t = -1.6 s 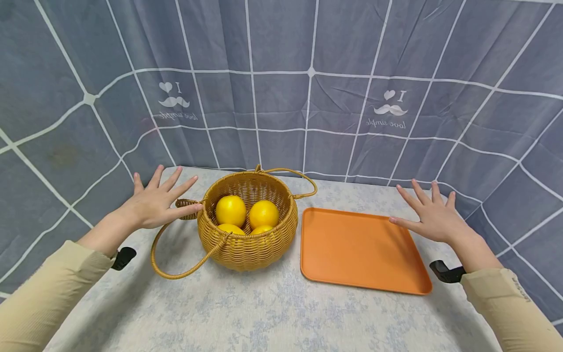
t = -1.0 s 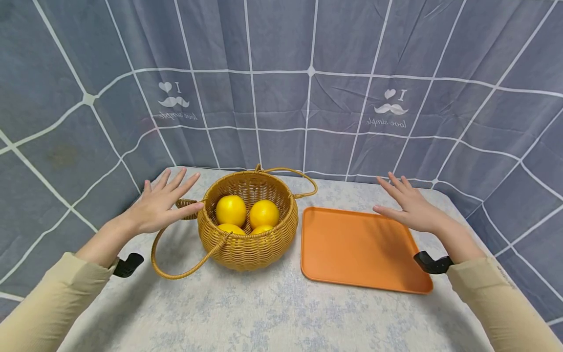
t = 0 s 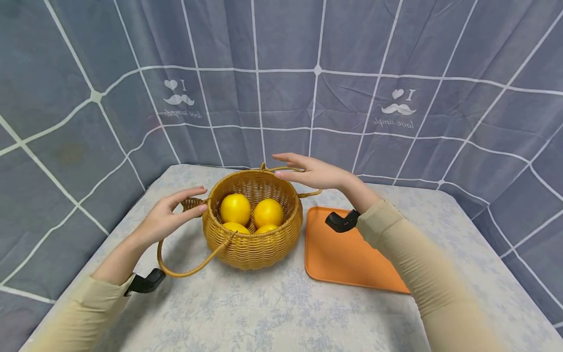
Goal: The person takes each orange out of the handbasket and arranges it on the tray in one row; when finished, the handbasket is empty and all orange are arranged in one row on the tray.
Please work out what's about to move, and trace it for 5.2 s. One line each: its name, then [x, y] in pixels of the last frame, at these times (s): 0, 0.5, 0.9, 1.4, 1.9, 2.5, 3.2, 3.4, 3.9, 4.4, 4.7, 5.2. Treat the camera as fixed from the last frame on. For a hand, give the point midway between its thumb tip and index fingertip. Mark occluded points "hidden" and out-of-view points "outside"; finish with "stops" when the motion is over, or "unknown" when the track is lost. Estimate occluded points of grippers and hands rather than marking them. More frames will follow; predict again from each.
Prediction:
yellow orange: [235, 208] [235, 208] [235, 208] [235, 208] [235, 208] [236, 211] [237, 214] [237, 214] [241, 215] [243, 214] [241, 212] [245, 194]
right hand: [272, 165] [236, 173] [229, 184] [225, 192] [226, 202] [230, 204] [231, 208] [231, 210] [234, 213] [236, 213] [234, 208] [240, 189]

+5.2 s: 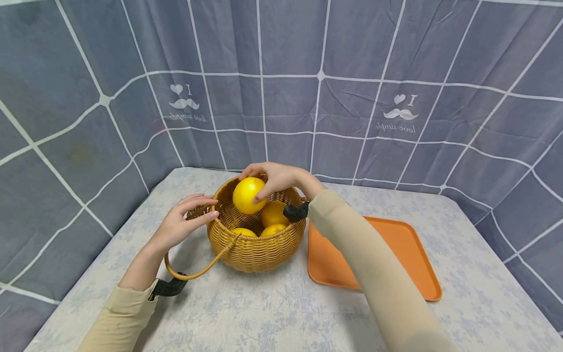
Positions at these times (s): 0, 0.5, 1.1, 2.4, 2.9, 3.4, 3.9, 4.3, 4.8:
yellow orange: [250, 196] [293, 175] [329, 183] [332, 225] [325, 228] [322, 231] [322, 231] stops
right hand: [244, 190] [291, 171] [329, 180] [327, 221] [316, 226] [319, 228] [321, 227] [330, 217] [316, 185]

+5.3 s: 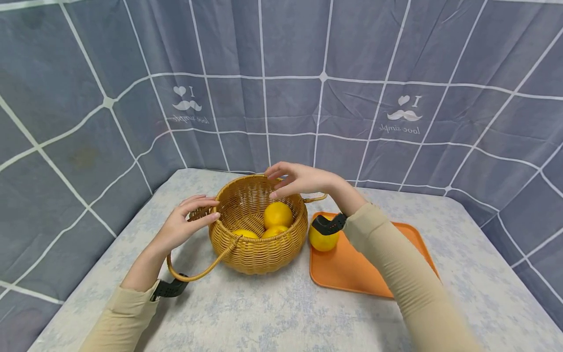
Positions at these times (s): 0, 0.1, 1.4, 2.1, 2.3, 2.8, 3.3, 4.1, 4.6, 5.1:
yellow orange: [278, 216] [278, 216] [277, 217] [262, 221] [259, 222] [256, 221] [256, 219] [252, 190] [280, 178] [324, 183]
right hand: [265, 185] [254, 188] [254, 218] [253, 224] [251, 222] [248, 221] [247, 221] [244, 185] [273, 170] [322, 174]

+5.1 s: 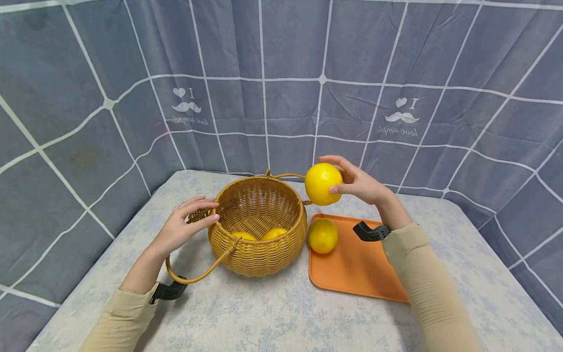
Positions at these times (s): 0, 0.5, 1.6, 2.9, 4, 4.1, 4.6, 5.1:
yellow orange: [323, 184] [354, 204] [363, 236] [357, 241] [355, 242] [355, 242] [356, 241] [358, 236]
right hand: [321, 175] [353, 197] [361, 227] [354, 232] [351, 238] [351, 237] [353, 236] [355, 215]

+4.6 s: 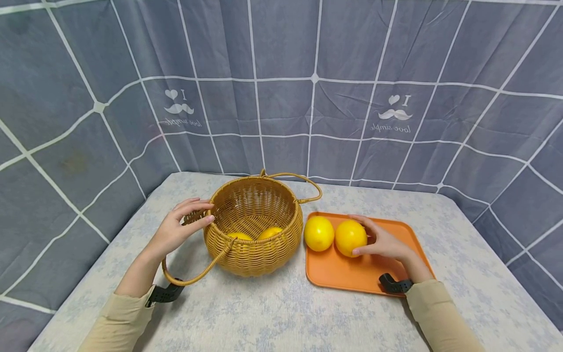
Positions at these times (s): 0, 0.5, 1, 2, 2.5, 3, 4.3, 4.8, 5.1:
right hand: [349, 233] [351, 212] [304, 194] [236, 219] [238, 228] [244, 231] [231, 236] stops

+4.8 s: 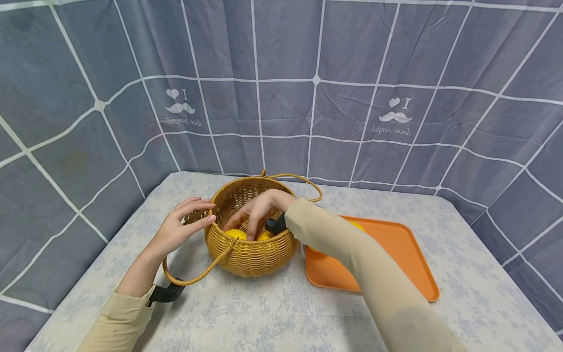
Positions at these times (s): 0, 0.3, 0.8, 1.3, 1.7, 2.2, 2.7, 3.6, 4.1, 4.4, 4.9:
yellow orange: [236, 236] [236, 235] [235, 234] [235, 232] [235, 230] [234, 224] [254, 193] [347, 196] [379, 213] [389, 230] [392, 244]
right hand: [233, 238] [233, 237] [231, 236] [230, 234] [228, 234] [226, 221] [248, 184] [343, 187] [378, 205] [389, 220] [391, 236]

